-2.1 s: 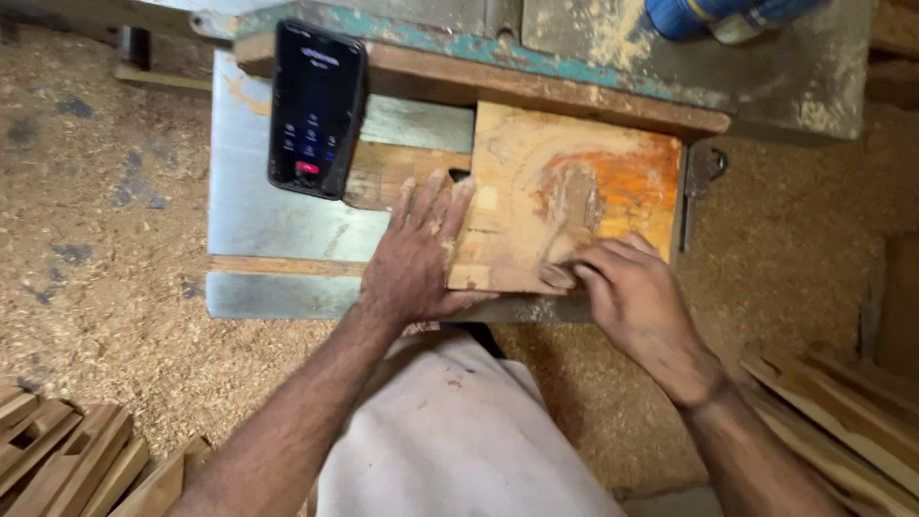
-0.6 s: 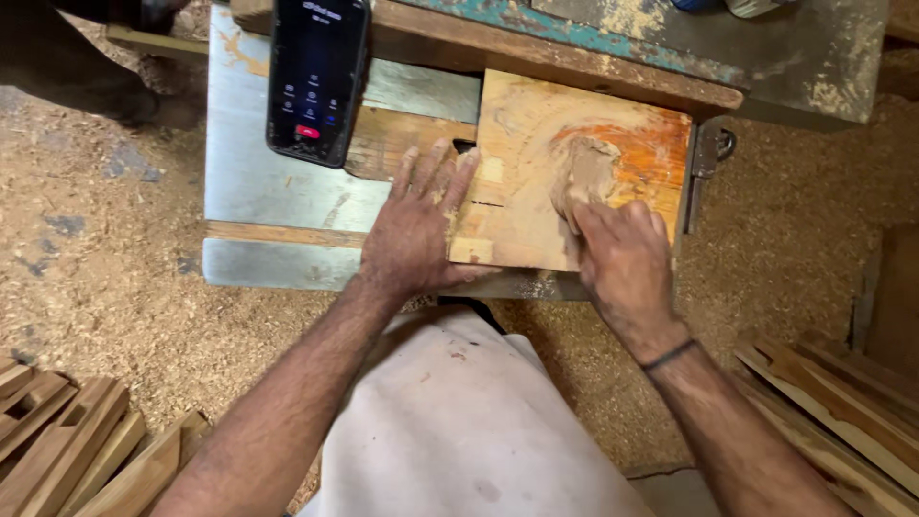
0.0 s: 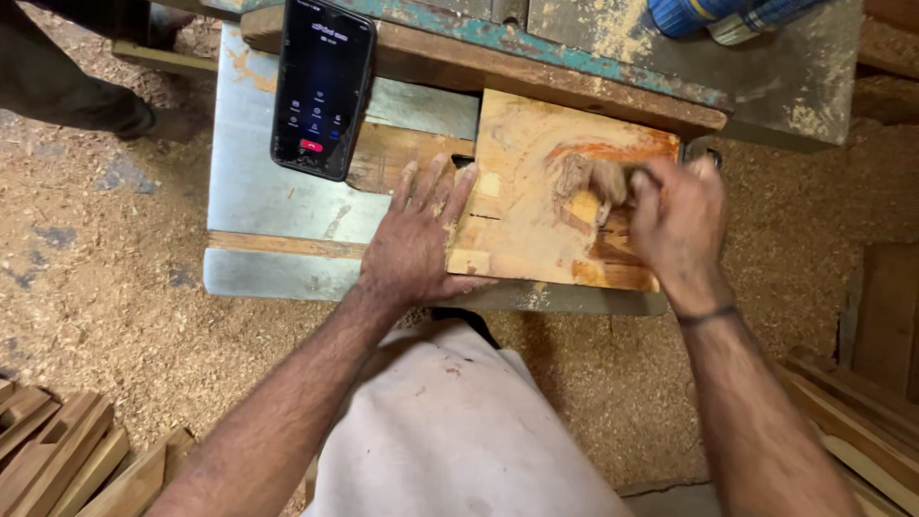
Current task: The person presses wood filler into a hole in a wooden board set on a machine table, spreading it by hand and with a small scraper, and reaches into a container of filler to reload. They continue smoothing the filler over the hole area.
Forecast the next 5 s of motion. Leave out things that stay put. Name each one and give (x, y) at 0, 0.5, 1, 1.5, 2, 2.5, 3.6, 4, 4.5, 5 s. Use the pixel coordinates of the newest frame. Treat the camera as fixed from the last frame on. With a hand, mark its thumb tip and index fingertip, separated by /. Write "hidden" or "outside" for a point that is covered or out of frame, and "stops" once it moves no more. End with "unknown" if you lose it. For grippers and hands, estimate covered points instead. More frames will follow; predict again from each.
small flat scraper: (617, 182) (633, 170) (613, 181) (648, 200) (613, 152) (660, 157) (684, 166) (588, 237) (594, 229) (560, 215)
left hand: (485, 290)/(465, 171) (489, 285)/(467, 167) (497, 283)/(472, 161) (488, 286)/(467, 163) (479, 291)/(462, 166) (485, 292)/(466, 167) (501, 284)/(490, 160) (497, 284)/(474, 163) stops
right hand: (630, 177)/(620, 192) (647, 173)/(637, 181) (620, 180)/(607, 177) (663, 206)/(648, 204) (615, 176)/(603, 193) (682, 155)/(663, 155) (699, 176)/(675, 182) (625, 230)/(610, 232) (623, 235)/(601, 243) (592, 225)/(572, 219)

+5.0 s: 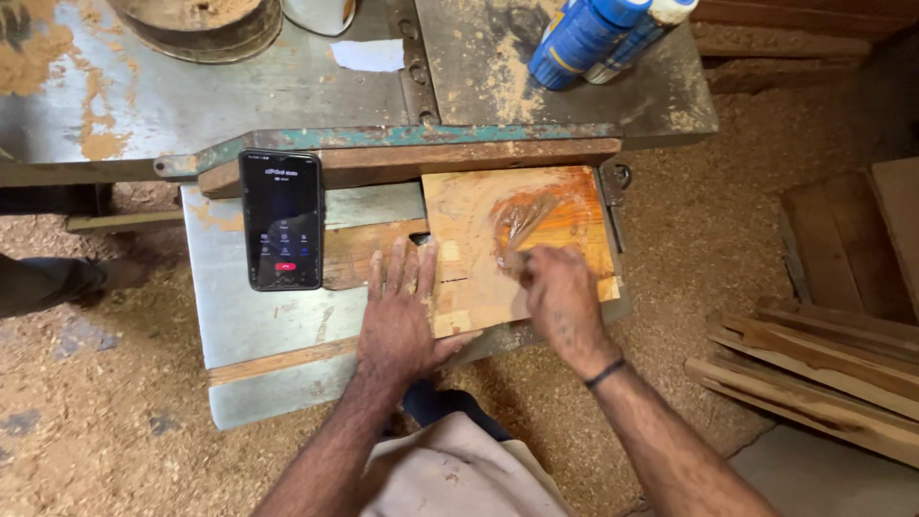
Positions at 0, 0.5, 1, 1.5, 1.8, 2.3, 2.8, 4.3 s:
small flat scraper: (515, 263) (535, 211) (534, 270) (529, 191) (496, 204) (512, 233) (518, 191) (551, 273)
left hand: (477, 338)/(427, 243) (474, 343)/(428, 245) (473, 342)/(427, 248) (472, 347)/(425, 252) (480, 351)/(431, 252) (501, 343)/(454, 253) (486, 332)/(442, 245) (482, 343)/(444, 248)
right hand: (544, 264)/(527, 263) (561, 204)/(547, 206) (551, 281)/(532, 254) (552, 191)/(542, 184) (521, 214)/(497, 203) (522, 238)/(511, 229) (540, 201)/(505, 183) (553, 273)/(534, 261)

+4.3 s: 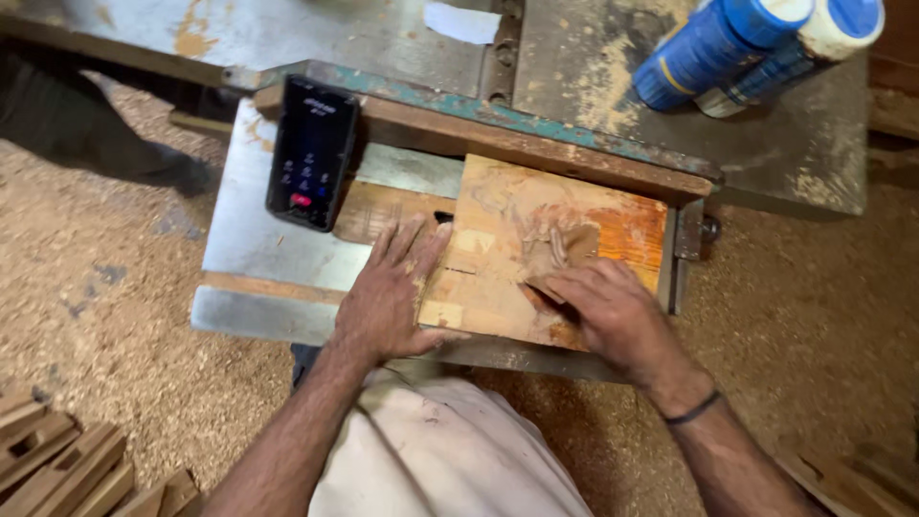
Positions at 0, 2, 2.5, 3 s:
small flat scraper: (546, 292) hidden (616, 292) (624, 278)
left hand: (451, 342)/(442, 226) outside outside (561, 109)/(553, 99)

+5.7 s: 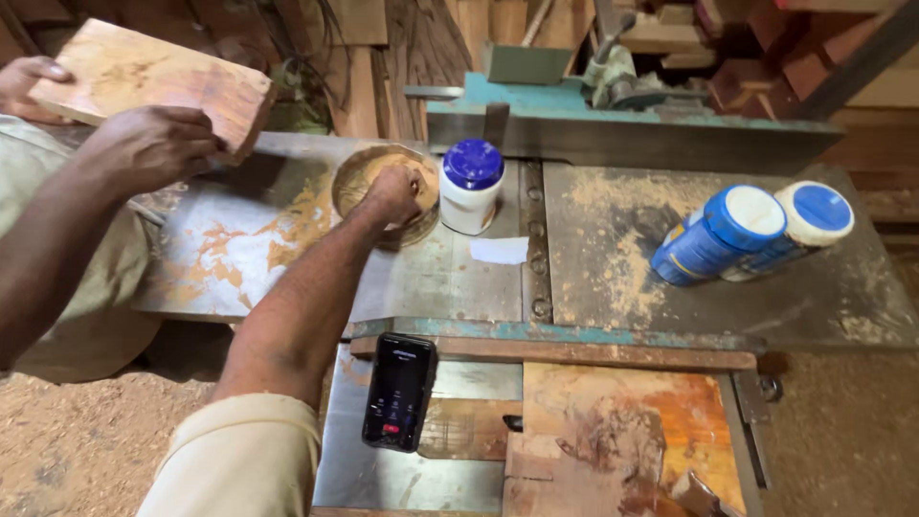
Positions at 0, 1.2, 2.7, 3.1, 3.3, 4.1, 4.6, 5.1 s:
small flat scraper: hidden (739, 504) (611, 492) (608, 458) (624, 447) (603, 427) (617, 454) (643, 473)
left hand: (424, 207)/(424, 193) (681, 479)/(703, 445) outside/(516, 444) outside/(515, 447) outside/(530, 468) outside/(517, 468) outside/(519, 468) outside/(519, 463)

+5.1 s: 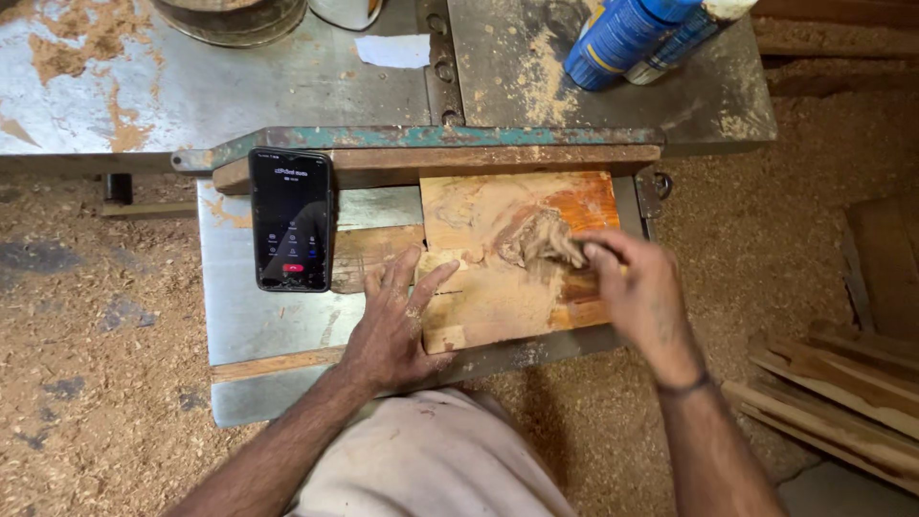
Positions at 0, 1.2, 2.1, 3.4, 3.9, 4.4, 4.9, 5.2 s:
small flat scraper: (574, 251) (543, 236) (554, 216) (560, 252) (536, 228) (567, 263) (526, 228) (543, 200)
left hand: (450, 356)/(451, 263) (448, 352)/(447, 262) (451, 353)/(449, 261) (471, 356)/(462, 267) (462, 347)/(452, 259) stops
right hand: (599, 251)/(581, 244) (560, 230)/(560, 236) (562, 210)/(559, 207) (576, 253)/(575, 256) (553, 214)/(550, 214) (579, 279)/(560, 270) (549, 212)/(543, 218) (556, 217)/(542, 212)

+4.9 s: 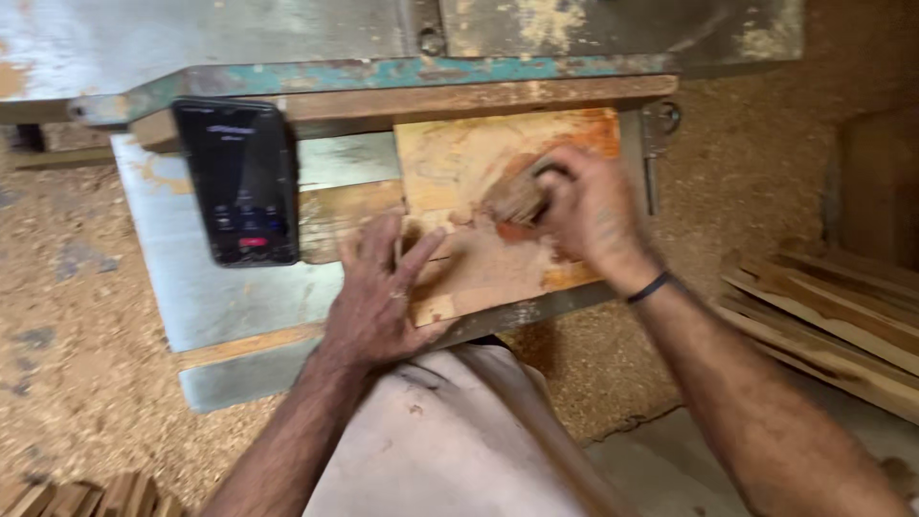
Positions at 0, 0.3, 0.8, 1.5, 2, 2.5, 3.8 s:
small flat scraper: (523, 192) (548, 171) (539, 289) (541, 166) (558, 226) (554, 240) (538, 257)
right hand: (550, 173)/(543, 181) (563, 193)/(546, 185) (556, 264)/(545, 263) (568, 159)/(552, 167) (573, 214)/(555, 207) (593, 246)/(573, 235) (554, 271)/(540, 254)

